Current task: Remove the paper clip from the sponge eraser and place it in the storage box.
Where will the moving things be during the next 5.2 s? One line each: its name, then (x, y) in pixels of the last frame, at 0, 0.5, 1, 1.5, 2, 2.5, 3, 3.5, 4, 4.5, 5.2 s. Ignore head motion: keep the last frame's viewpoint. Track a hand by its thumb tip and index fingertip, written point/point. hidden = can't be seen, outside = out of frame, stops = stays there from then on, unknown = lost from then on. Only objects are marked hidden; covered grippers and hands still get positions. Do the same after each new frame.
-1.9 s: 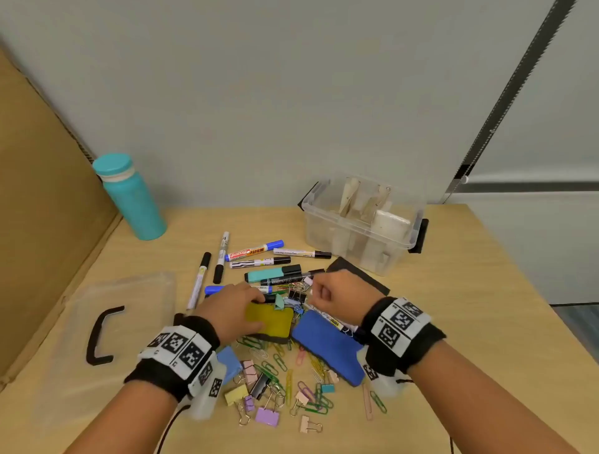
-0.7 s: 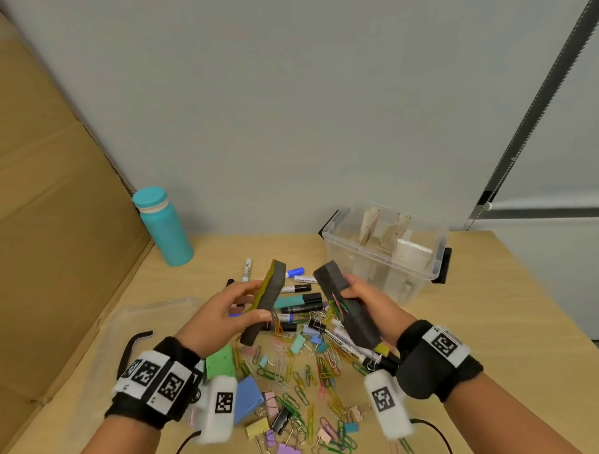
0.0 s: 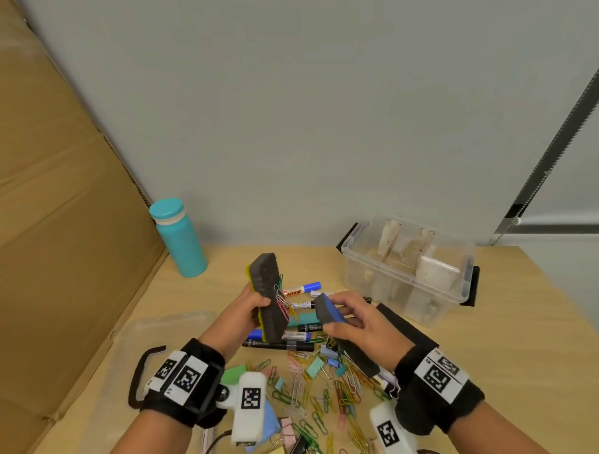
yellow sponge eraser: (268, 297) (273, 305) (272, 307) (264, 309) (259, 305) (268, 303) (269, 306) (265, 308) (273, 318) (284, 327) (255, 321)
blue sponge eraser: (343, 332) (317, 342) (332, 360) (324, 371) (323, 366) (318, 355) (315, 352) (314, 349) (340, 314) (312, 318) (280, 311)
bunch of pink, white and green paper clips: (282, 299) (288, 306) (287, 307) (280, 308) (268, 294) (283, 299) hidden hidden hidden hidden hidden
bunch of yellow, pink and green paper clips: hidden hidden hidden hidden hidden hidden hidden hidden (335, 317) (320, 314) (290, 303)
left hand: (270, 300)/(277, 278) (269, 307)/(281, 295) (267, 304)/(283, 293) (262, 307)/(277, 300) (255, 300)/(271, 292) (262, 299)/(281, 288) (265, 303)/(281, 293) (260, 304)/(277, 295) (281, 315)/(284, 295) (300, 328)/(309, 305) (279, 309)/(289, 298)
right hand: (323, 329)/(320, 303) (310, 371)/(303, 322) (329, 395)/(316, 349) (325, 406)/(314, 365) (323, 396)/(315, 355) (317, 389)/(314, 350) (312, 382)/(306, 338) (312, 380)/(296, 329) (341, 278)/(325, 282) (323, 281)/(305, 285) (303, 308)/(296, 288)

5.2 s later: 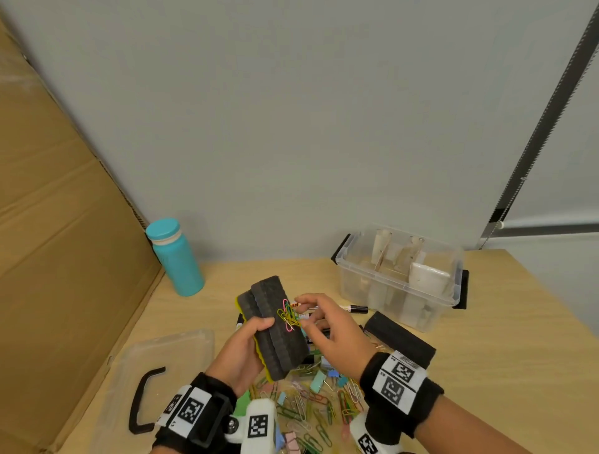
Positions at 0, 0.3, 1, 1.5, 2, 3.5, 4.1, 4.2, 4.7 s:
yellow sponge eraser: (256, 335) (255, 330) (245, 343) (229, 339) (238, 344) (265, 333) (272, 333) (274, 332) (314, 306)
blue sponge eraser: (280, 324) (279, 320) (271, 334) (255, 332) (260, 338) (284, 326) (291, 328) (292, 327) (334, 304)
black eraser with colorful back: (400, 339) (400, 339) (400, 339) (400, 339) (390, 335) (392, 256) (388, 265) (396, 269) (396, 269)
bunch of yellow, pink and green paper clips: (289, 315) (292, 318) (284, 339) hidden hidden hidden hidden hidden hidden
left hand: (278, 322)/(288, 311) (276, 317)/(286, 309) (264, 329)/(274, 321) (248, 325)/(260, 316) (255, 328)/(264, 320) (286, 319)/(279, 304) (292, 321)/(289, 304) (295, 320)/(288, 303) (345, 322)/(319, 291)
right hand: (302, 320)/(294, 300) (309, 328)/(309, 325) (291, 343)/(285, 322) (320, 373)/(305, 365) (402, 344)/(400, 329) (402, 249)/(398, 236) (401, 283)/(394, 250) (394, 258)/(389, 244) (332, 279)/(324, 268)

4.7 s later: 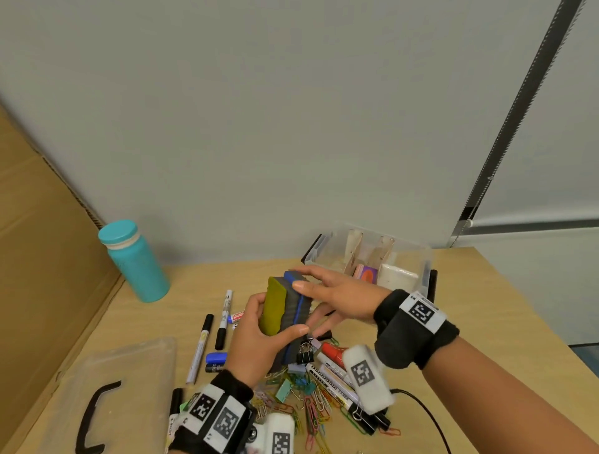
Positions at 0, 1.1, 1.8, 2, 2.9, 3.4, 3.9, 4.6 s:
yellow sponge eraser: (276, 314) (247, 326) (246, 324) (252, 322) (335, 255) (368, 248) (361, 267) (354, 271)
blue sponge eraser: (297, 311) (365, 244) (361, 264) (364, 265) (369, 276) (369, 276) hidden hidden
left hand: (308, 330)/(283, 297) (269, 330)/(255, 301) (269, 327)/(255, 297) (275, 330)/(259, 298) (354, 272)/(328, 230) (323, 262)/(308, 245) (322, 267)/(305, 250) (323, 265)/(306, 250)
right hand: (293, 286)/(288, 272) (372, 226)/(371, 208) (368, 259)/(372, 253) (371, 255)/(367, 248) (340, 247)/(336, 242) (378, 253)/(380, 236) (357, 256)/(360, 248) (376, 283)/(368, 260)

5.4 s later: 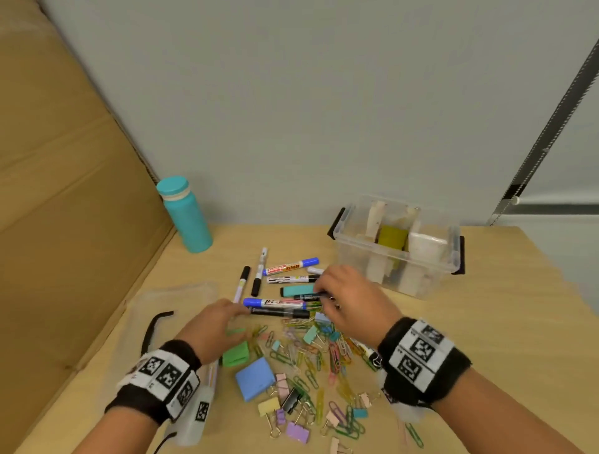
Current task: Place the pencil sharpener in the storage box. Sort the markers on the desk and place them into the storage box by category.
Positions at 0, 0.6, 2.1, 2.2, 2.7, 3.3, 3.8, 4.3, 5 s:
blue pencil sharpener: (255, 378) (255, 374) (381, 243) stops
green pencil sharpener: (235, 352) (245, 341) (272, 292) (272, 289) (328, 240) (375, 225) (397, 219) (390, 233) (389, 228)
left hand: (250, 330)/(252, 307) (247, 350)/(253, 318) (282, 298)/(274, 267) (280, 293)/(272, 262) (338, 258)/(324, 222) (363, 240)/(351, 204) (361, 234)/(349, 214) (361, 233)/(351, 213) (351, 235)/(345, 210)
right hand: (321, 297)/(313, 291) (264, 375)/(256, 360) (383, 248)/(385, 239) (387, 232)/(384, 225) (352, 225)/(342, 226) (375, 221)/(364, 210) (398, 227)/(401, 212) (400, 243)/(396, 227) (393, 222)/(382, 207)

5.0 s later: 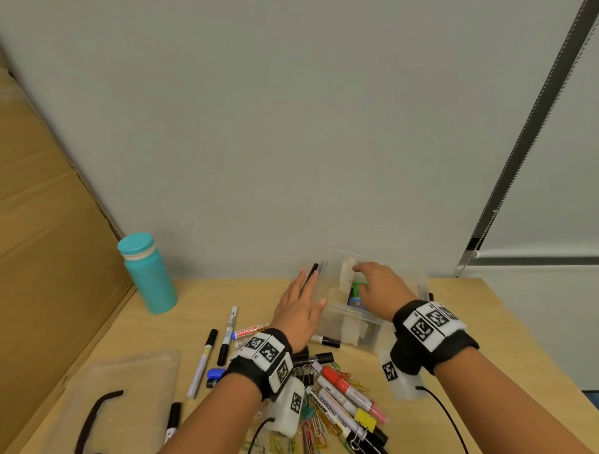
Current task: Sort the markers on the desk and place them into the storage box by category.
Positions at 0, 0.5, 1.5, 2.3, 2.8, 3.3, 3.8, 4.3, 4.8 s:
black marker: hidden (281, 365) (319, 269) (328, 296) stops
black marker: (228, 378) (228, 378) (228, 378) (252, 352) (294, 310) (325, 301) (344, 296) stops
white marker with black cap and yellow label: (202, 363) (199, 357) (240, 357) (236, 350) (256, 322) (247, 336) (317, 290) (327, 292) (335, 294)
left hand: (323, 299)/(317, 271) (200, 355)/(205, 346) (234, 377)/(237, 359) (242, 365)/(242, 358) (264, 330)/(269, 323) (247, 344)/(256, 332) (308, 292)/(328, 280) (330, 284)/(340, 280) (291, 316)/(289, 316)
right hand: (364, 283)/(353, 267) (296, 338)/(291, 340) (321, 284)/(319, 268) (336, 286)/(327, 276) (310, 298)/(309, 286) (329, 296)/(323, 288) (387, 306)/(412, 291) (390, 304)/(406, 296) (373, 307)/(376, 279)

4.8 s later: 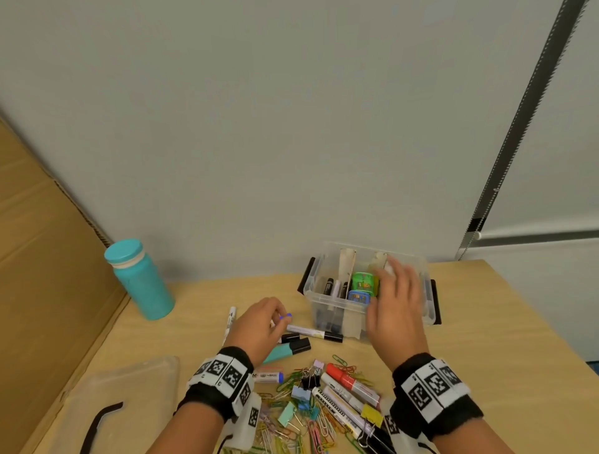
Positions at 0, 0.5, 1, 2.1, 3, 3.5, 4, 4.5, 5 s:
slim white marker with black cap: (314, 332) (306, 331) (309, 319) (330, 287) stops
teal highlighter: (285, 350) (299, 346) (290, 343) (308, 279) (341, 291) stops
white marker with black cap and grey print: (230, 320) (230, 320) (230, 320) (230, 320) (228, 322) (227, 323) (244, 298) (241, 319) (221, 318)
blue-capped marker with red label: (256, 326) (256, 326) (256, 326) (256, 326) (256, 326) (256, 326) (256, 326) (241, 317) (218, 314)
black-capped marker with striped label: (289, 338) (289, 338) (289, 338) (289, 338) (289, 338) (289, 338) (271, 348) (299, 339) (345, 265)
left hand: (289, 315)/(288, 315) (295, 351)/(292, 335) (283, 345)/(289, 326) (306, 286)/(307, 269) (258, 313)/(264, 311) (234, 332)/(222, 328) (238, 320)/(235, 309) (238, 335)/(235, 335) (227, 331)/(227, 334)
right hand: (373, 300)/(375, 271) (322, 353)/(321, 328) (320, 311)/(317, 306) (391, 296)/(418, 280) (393, 298)/(405, 285) (281, 337)/(269, 321) (296, 347)/(286, 329) (304, 328)/(296, 321) (355, 262)/(349, 256)

